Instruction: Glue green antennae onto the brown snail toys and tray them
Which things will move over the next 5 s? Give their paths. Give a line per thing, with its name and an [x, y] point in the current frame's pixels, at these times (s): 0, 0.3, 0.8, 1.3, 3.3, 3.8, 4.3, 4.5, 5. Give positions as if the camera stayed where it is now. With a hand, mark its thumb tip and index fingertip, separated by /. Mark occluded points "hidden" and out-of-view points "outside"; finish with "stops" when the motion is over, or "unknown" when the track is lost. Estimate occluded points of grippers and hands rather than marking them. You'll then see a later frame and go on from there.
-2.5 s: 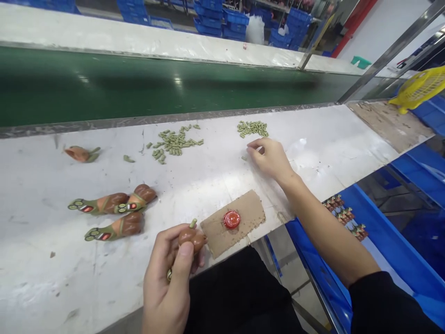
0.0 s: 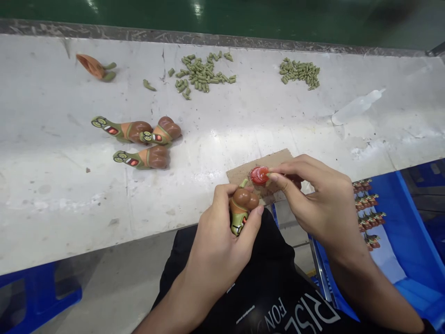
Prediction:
brown and green snail toy: [145, 159] [145, 159] [145, 159] [145, 159] [145, 159] [145, 159] [183, 181] [183, 204] [171, 209]
small green antenna: [244, 183] [240, 182] [250, 184] [253, 189] hidden hidden hidden hidden hidden
small green antenna: [268, 174] [279, 179] [270, 193] [265, 197] hidden hidden hidden hidden hidden
left hand: [257, 204]/[247, 198] [254, 206]/[251, 204] [270, 208]/[265, 200] [265, 213]/[261, 202] unknown
right hand: [273, 174]/[264, 179] [276, 178]/[280, 179] [266, 190]/[269, 188] [262, 197]/[260, 195] unknown

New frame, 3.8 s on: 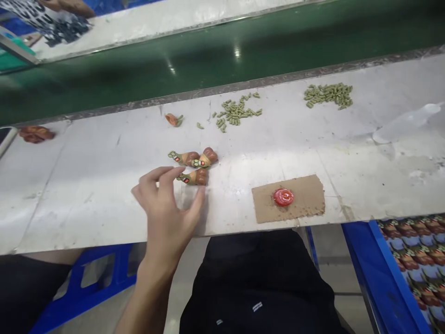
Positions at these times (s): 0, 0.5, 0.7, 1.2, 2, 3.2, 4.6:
brown and green snail toy: [195, 177] [217, 195] [215, 214] [207, 216] [255, 267] [244, 231] [248, 225]
clear plastic glue bottle: [405, 124] [405, 124] [405, 124] [405, 124] [405, 124] [364, 153] [318, 204]
left hand: [199, 187]/[189, 171] [218, 198]/[216, 196] [220, 211]/[218, 194] [207, 205]/[214, 204] [272, 246]/[285, 268] [261, 223]/[263, 234] [262, 218]/[265, 232]

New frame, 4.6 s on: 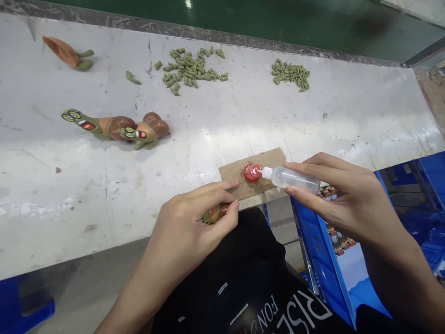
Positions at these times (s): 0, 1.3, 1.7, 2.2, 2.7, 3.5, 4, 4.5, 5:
brown and green snail toy: [216, 213] [216, 213] [216, 213] [217, 212] [205, 215] [216, 229] [233, 239] [228, 240] [229, 228]
clear plastic glue bottle: [293, 179] [294, 179] [293, 180] [295, 180] [335, 145] [348, 130] [349, 119] stops
small green antenna: hidden hidden hidden hidden hidden [241, 216] [263, 225] [261, 226] [269, 185]
left hand: [232, 203]/[237, 217] [231, 203]/[236, 215] [231, 203]/[235, 215] [232, 202]/[235, 215] [228, 201]/[233, 212] [236, 202]/[242, 222] [263, 222]/[264, 242] [253, 228]/[261, 237] [251, 215]/[253, 211]
right hand: [287, 188]/[280, 170] [288, 187]/[280, 170] [286, 188]/[279, 170] [289, 188]/[281, 171] [322, 155]/[320, 139] [331, 133]/[342, 126] [259, 231]/[246, 221] [253, 240]/[256, 224] [272, 186]/[267, 185]

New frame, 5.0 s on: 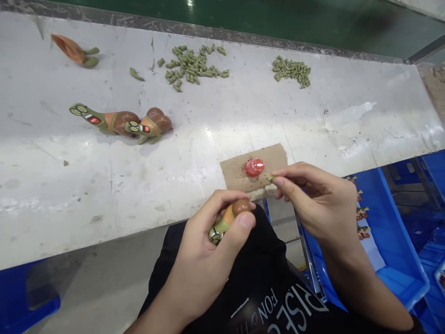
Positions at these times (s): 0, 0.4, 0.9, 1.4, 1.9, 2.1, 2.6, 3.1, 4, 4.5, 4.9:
brown and green snail toy: [230, 219] [237, 222] [238, 221] [241, 212] [245, 212] [247, 213] [252, 236] [181, 178] [164, 197] [211, 203] [216, 205]
small green antenna: [269, 178] [267, 169] [272, 170] [268, 190] [264, 192] [264, 196] [264, 219] [183, 155] [168, 162] [217, 176] [215, 180]
small green antenna: hidden hidden hidden hidden hidden hidden hidden hidden [207, 179] [246, 196] [265, 166]
left hand: [251, 206]/[254, 203] [249, 221]/[251, 205] [253, 216]/[252, 206] [258, 210]/[264, 197] [260, 211]/[265, 198] [262, 217]/[270, 197] [259, 238]/[275, 217] [186, 170]/[187, 174] [203, 187]/[184, 181] [241, 195]/[226, 192] [233, 204]/[231, 202]
right hand: [272, 179]/[267, 178] [276, 170]/[267, 171] [277, 172]/[271, 170] [266, 190]/[268, 188] [261, 192]/[263, 190] [263, 195]/[261, 195] [265, 228]/[250, 224] [216, 95]/[206, 89] [208, 178]/[216, 182] [242, 202]/[245, 195] [270, 167]/[263, 170]

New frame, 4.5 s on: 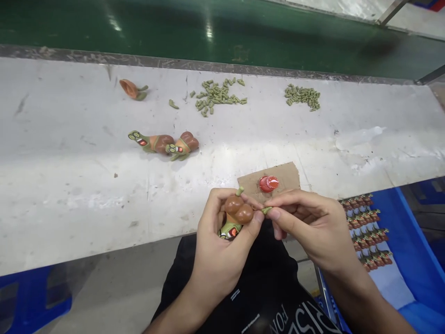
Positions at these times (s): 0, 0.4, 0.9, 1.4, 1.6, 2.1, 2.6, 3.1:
brown and green snail toy: [235, 215] [239, 217] [241, 220] [247, 216] [257, 216] [261, 219] [262, 223] [265, 213]
small green antenna: [240, 191] [238, 195] [239, 198] [246, 195] [260, 195] [264, 201] [268, 209] [265, 195]
small green antenna: [266, 211] [281, 183] [279, 187] [297, 194] [294, 202] [282, 204] [278, 211] [282, 207]
left hand: [261, 209]/[248, 207] [254, 217]/[251, 215] [260, 219]/[252, 217] [261, 215]/[259, 216] [274, 217]/[272, 215] [279, 221]/[275, 208] [279, 230]/[276, 216] [277, 218]/[286, 228]
right hand: [263, 216]/[266, 211] [286, 184]/[279, 187] [284, 191]/[277, 188] [296, 193]/[296, 192] [291, 199]/[293, 199] [280, 201]/[282, 201] [276, 211]/[277, 209] [278, 207]/[279, 202]

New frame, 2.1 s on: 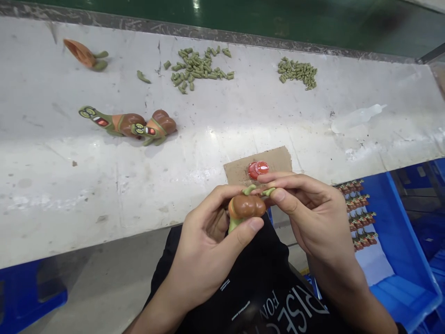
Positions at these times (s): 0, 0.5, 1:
small green antenna: [249, 189] [254, 198] [249, 182]
left hand: [266, 211]/[260, 197] [265, 220]/[261, 205] [261, 208]/[271, 219]
right hand: [266, 189]/[269, 189] [262, 200]/[263, 198] [264, 196]/[263, 189]

